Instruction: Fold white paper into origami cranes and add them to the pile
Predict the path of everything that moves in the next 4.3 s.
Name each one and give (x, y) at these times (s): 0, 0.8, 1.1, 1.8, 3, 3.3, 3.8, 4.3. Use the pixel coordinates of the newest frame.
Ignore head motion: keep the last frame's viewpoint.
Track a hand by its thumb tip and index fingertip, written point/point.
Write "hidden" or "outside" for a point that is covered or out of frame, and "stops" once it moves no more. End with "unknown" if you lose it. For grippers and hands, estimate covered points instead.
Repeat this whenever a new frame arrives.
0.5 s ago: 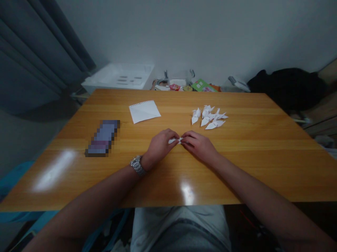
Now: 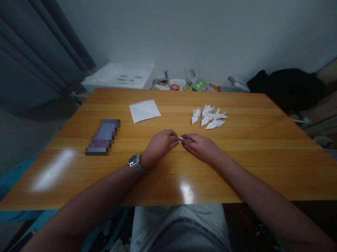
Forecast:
left hand: (179, 142)/(178, 142) (177, 149)/(177, 144) (176, 150)/(178, 144) (174, 156)/(177, 143) (177, 156)/(179, 143) (179, 152)/(181, 143) (179, 143)/(178, 143) (178, 143)/(180, 142)
right hand: (185, 145)/(180, 143) (187, 148)/(180, 143) (187, 149)/(180, 143) (187, 149)/(180, 144) (192, 149)/(185, 143) (190, 147)/(185, 145) (188, 143)/(186, 145) (185, 143)/(183, 141)

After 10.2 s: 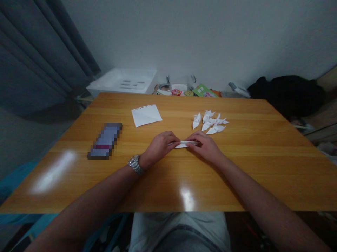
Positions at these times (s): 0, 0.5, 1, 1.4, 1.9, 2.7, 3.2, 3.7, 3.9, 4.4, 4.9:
left hand: (180, 143)/(179, 144) (181, 145)/(183, 142) (181, 146)/(183, 145) (181, 144)/(180, 144) (181, 143)/(180, 143) (179, 145)/(178, 145) (179, 147)/(180, 147) (179, 146)/(178, 143) (177, 145)/(176, 143) (174, 144)/(171, 144) (179, 147)/(176, 146)
right hand: (187, 144)/(187, 142) (188, 142)/(188, 144) (187, 142)/(186, 141) (186, 144)/(186, 145) (186, 143)/(186, 145) (187, 145)/(185, 146) (187, 151)/(182, 151) (186, 150)/(182, 149) (186, 151)/(182, 148) (185, 153)/(179, 146) (185, 150)/(179, 147)

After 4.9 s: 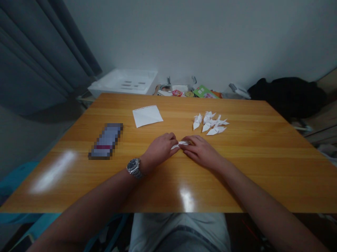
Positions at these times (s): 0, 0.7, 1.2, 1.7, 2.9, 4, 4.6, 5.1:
folded white origami paper: (181, 144) (182, 146) (182, 146) (183, 146) (186, 141) (181, 149) (180, 153) (180, 152)
left hand: (179, 148)/(177, 147) (179, 149)/(178, 148) (180, 150)/(177, 150) (181, 150)/(177, 149) (181, 142)/(182, 141) (187, 145)/(183, 146) stops
right hand: (185, 151)/(180, 147) (188, 146)/(186, 146) (187, 149)/(186, 150) (188, 148)/(186, 149) (189, 141)/(190, 138) (187, 144)/(186, 145) (190, 139)/(190, 149) (188, 142)/(188, 146)

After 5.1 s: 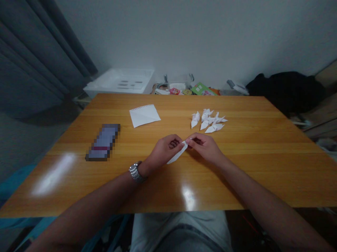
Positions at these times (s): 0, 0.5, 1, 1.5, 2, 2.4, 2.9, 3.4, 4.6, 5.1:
left hand: (186, 144)/(182, 146) (186, 142)/(182, 145) (185, 142)/(184, 142) (182, 137)/(179, 141) (180, 137)/(178, 138) (178, 138)/(176, 139) (174, 137)/(175, 131) (171, 144)/(179, 139) (176, 150)/(181, 140) (179, 150)/(183, 143)
right hand: (186, 141)/(187, 145) (185, 142)/(186, 146) (181, 149)/(184, 150) (178, 154)/(181, 152) (179, 149)/(182, 151) (182, 153)/(177, 148) (182, 163)/(173, 152) (183, 162)/(175, 149) (188, 148)/(180, 145) (185, 149)/(179, 148)

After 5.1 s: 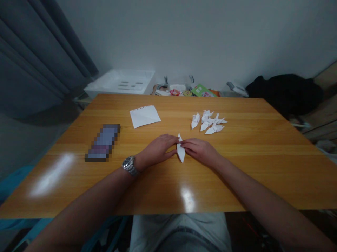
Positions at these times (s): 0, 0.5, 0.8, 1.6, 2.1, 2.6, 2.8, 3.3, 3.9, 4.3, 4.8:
folded white origami paper: (181, 148) (182, 148) (181, 148) (181, 148) (181, 148) (180, 146) (177, 145) (176, 142) stops
left hand: (178, 151)/(182, 144) (179, 150)/(180, 147) (180, 150)/(180, 147) (179, 145)/(179, 146) (179, 145)/(177, 143) (177, 143)/(178, 141) (178, 143)/(179, 140) (177, 146)/(178, 140) (175, 144)/(176, 143) (175, 150)/(178, 145) (175, 153)/(178, 144)
right hand: (184, 150)/(179, 149) (185, 150)/(181, 146) (185, 151)/(181, 147) (184, 146)/(182, 146) (184, 144)/(184, 144) (184, 145)/(181, 144) (183, 147)/(179, 146) (183, 149)/(178, 146) (182, 151)/(177, 140) stops

